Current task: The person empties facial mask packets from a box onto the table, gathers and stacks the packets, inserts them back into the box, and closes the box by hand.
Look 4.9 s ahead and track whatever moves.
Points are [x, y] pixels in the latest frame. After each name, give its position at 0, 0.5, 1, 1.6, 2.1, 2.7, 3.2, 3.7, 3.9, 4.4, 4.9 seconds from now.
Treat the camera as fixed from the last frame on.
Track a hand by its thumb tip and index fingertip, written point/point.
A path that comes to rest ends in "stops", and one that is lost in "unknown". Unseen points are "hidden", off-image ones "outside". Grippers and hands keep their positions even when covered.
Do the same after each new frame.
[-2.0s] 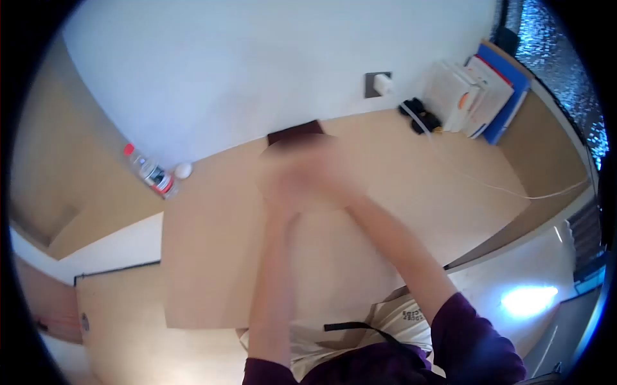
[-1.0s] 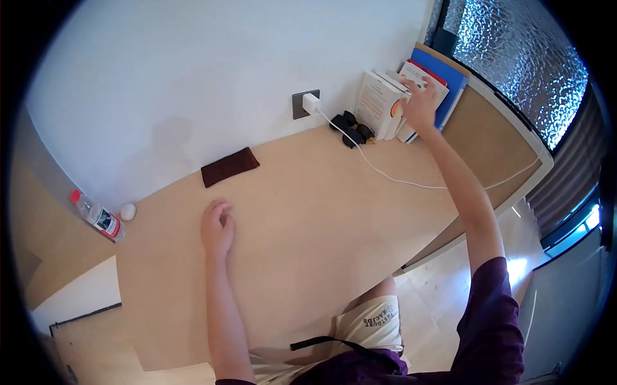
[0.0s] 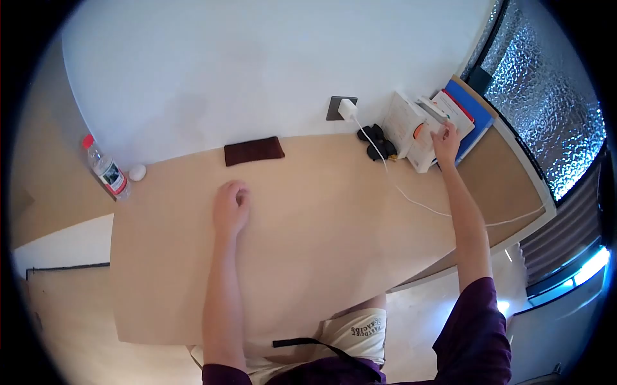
white mask box with orange print: [427, 137] [365, 125] [215, 176] [191, 169] [222, 127] [191, 140] [176, 135] [180, 155] [184, 166] [198, 186] [196, 179]
bunch of orange-print mask packets: hidden hidden hidden hidden [271, 220] [275, 251] stops
left hand: [244, 195]/[244, 191] [229, 184]/[245, 183] [193, 193]/[196, 181] [181, 189]/[185, 174] [202, 137]/[186, 115] [179, 139]/[170, 134] [165, 139]/[154, 134] [175, 154]/[163, 150] [168, 165]/[160, 158] [172, 178]/[161, 163] [221, 201]/[209, 178]
right hand: [434, 131]/[445, 122] [372, 175]/[369, 169] [284, 206]/[269, 204] [325, 194]/[322, 184] [325, 196]/[321, 185] [313, 200]/[308, 191] stops

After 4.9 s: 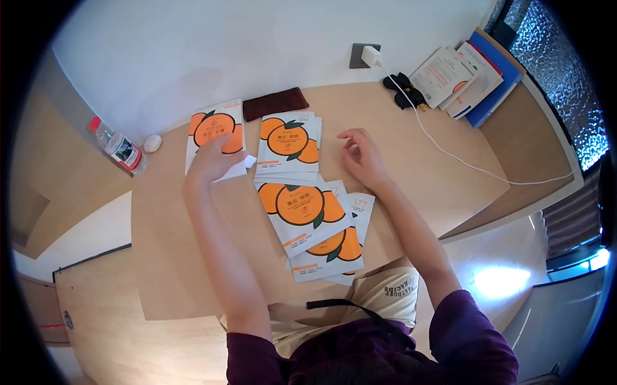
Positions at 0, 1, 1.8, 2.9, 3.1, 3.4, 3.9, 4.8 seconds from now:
white mask box with orange print: [442, 77] [442, 77] [445, 78] [459, 46] [369, 87] [287, 136] [302, 147] [329, 126]
left hand: [245, 157]/[229, 136] outside/[113, 376] outside/[366, 379] [408, 217]/[402, 182] [254, 100]/[274, 92] [239, 171]/[221, 146] [271, 177]/[246, 154] [300, 172]/[290, 153]
right hand: [347, 152]/[342, 139] [354, 146]/[351, 132] [445, 95]/[450, 95] [461, 76]/[476, 75] [411, 116]/[415, 101] [339, 135]/[339, 121] [349, 144]/[349, 128] [348, 120]/[340, 121]

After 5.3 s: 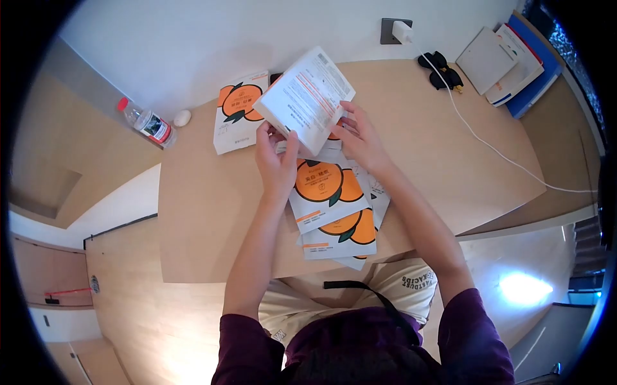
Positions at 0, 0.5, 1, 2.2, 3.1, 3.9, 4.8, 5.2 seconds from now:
white mask box with orange print: [306, 99] [299, 106] [338, 93] [394, 77] [381, 83] [318, 95] [231, 115] [239, 104]
bunch of orange-print mask packets: hidden hidden hidden [312, 127] [347, 148] [347, 148] [347, 148] [356, 145]
left hand: [295, 132]/[278, 120] [286, 141]/[278, 128] [300, 144]/[291, 127] [291, 145]/[286, 130] [290, 139]/[296, 127] [292, 147]/[286, 129] [221, 158]/[228, 134] [234, 149]/[236, 125]
right hand: [334, 127]/[342, 105] [344, 116]/[347, 107] [363, 98]/[354, 92] [410, 88]/[427, 79] [422, 91]/[403, 80] [357, 103]/[339, 99] [338, 131]/[336, 118] [324, 167]/[316, 144]

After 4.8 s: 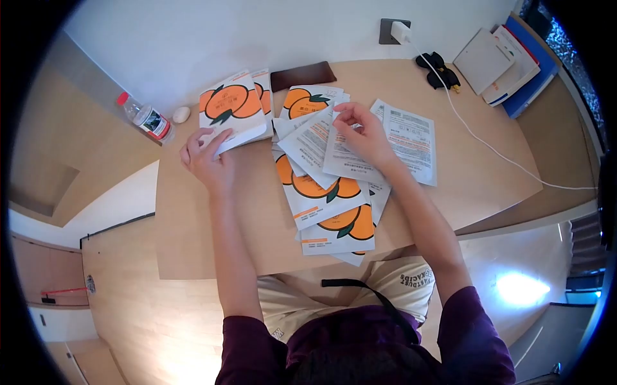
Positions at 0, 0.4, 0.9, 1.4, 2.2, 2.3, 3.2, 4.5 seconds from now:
white mask box with orange print: [232, 110] [240, 99] stops
bunch of orange-print mask packets: [355, 144] [356, 140] [356, 151] [344, 152] [340, 154] [341, 154] [278, 111] [213, 134]
left hand: [220, 153]/[228, 129] [233, 144]/[236, 120] [306, 158]/[313, 128] [330, 169]/[324, 138] [305, 176]/[332, 146] [306, 175]/[335, 146] [267, 131]/[254, 120] [204, 141]/[217, 128]
right hand: [337, 127]/[336, 114] [323, 162]/[316, 139] [329, 153]/[321, 130] [329, 141]/[329, 120] [339, 139]/[335, 117] [339, 140]/[335, 118] [323, 138]/[325, 104] [328, 166]/[320, 134]

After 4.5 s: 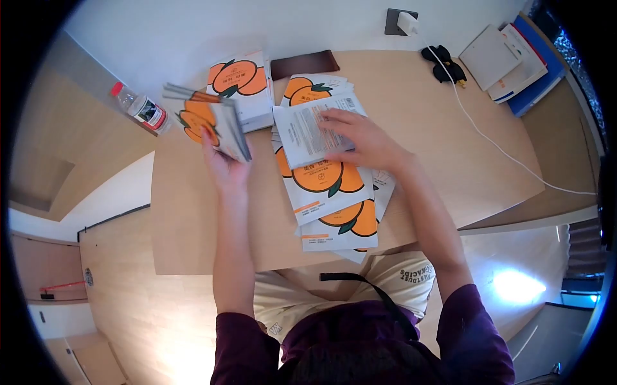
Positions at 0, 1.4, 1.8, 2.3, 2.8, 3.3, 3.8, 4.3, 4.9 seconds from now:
bunch of orange-print mask packets: [210, 123] [305, 102] [310, 109] [314, 112] [312, 111] [314, 111] [319, 115] [316, 118] [319, 124]
left hand: [200, 131]/[214, 118] [281, 125]/[273, 119] [321, 144]/[306, 123] [327, 149]/[291, 117] [321, 144]/[295, 120] [323, 154]/[311, 138] [322, 154]/[310, 139] [323, 158]/[308, 139] [301, 137]/[306, 136]
right hand: [331, 158]/[322, 125] [386, 87]/[377, 87] [349, 110]/[343, 93] [338, 132]/[340, 96] [337, 132]/[340, 92] [338, 130]/[338, 99] [331, 145]/[330, 119] [331, 147]/[331, 130] [329, 128]/[331, 117]

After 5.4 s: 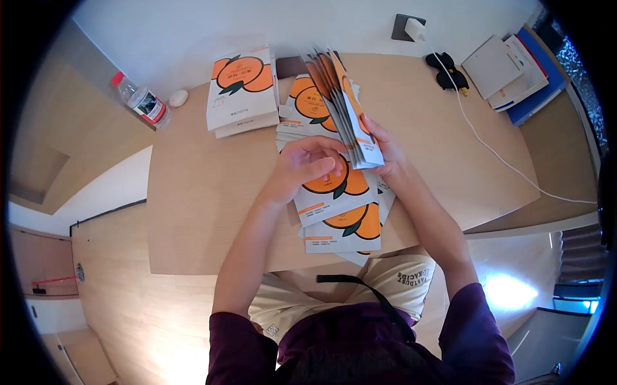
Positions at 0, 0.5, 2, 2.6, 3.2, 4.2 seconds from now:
bunch of orange-print mask packets: [343, 111] [330, 115] [326, 118] [327, 118] [324, 118] [330, 120]
left hand: [330, 160]/[342, 150] [312, 141]/[322, 147] [313, 145]/[327, 143] [314, 152]/[325, 142] [292, 135]/[301, 136] [325, 145]/[304, 121]
right hand: [368, 113]/[343, 116] [351, 118]/[330, 123] [354, 118]/[331, 124] [349, 120]/[331, 124] [335, 126]/[329, 123] [333, 139]/[342, 108]

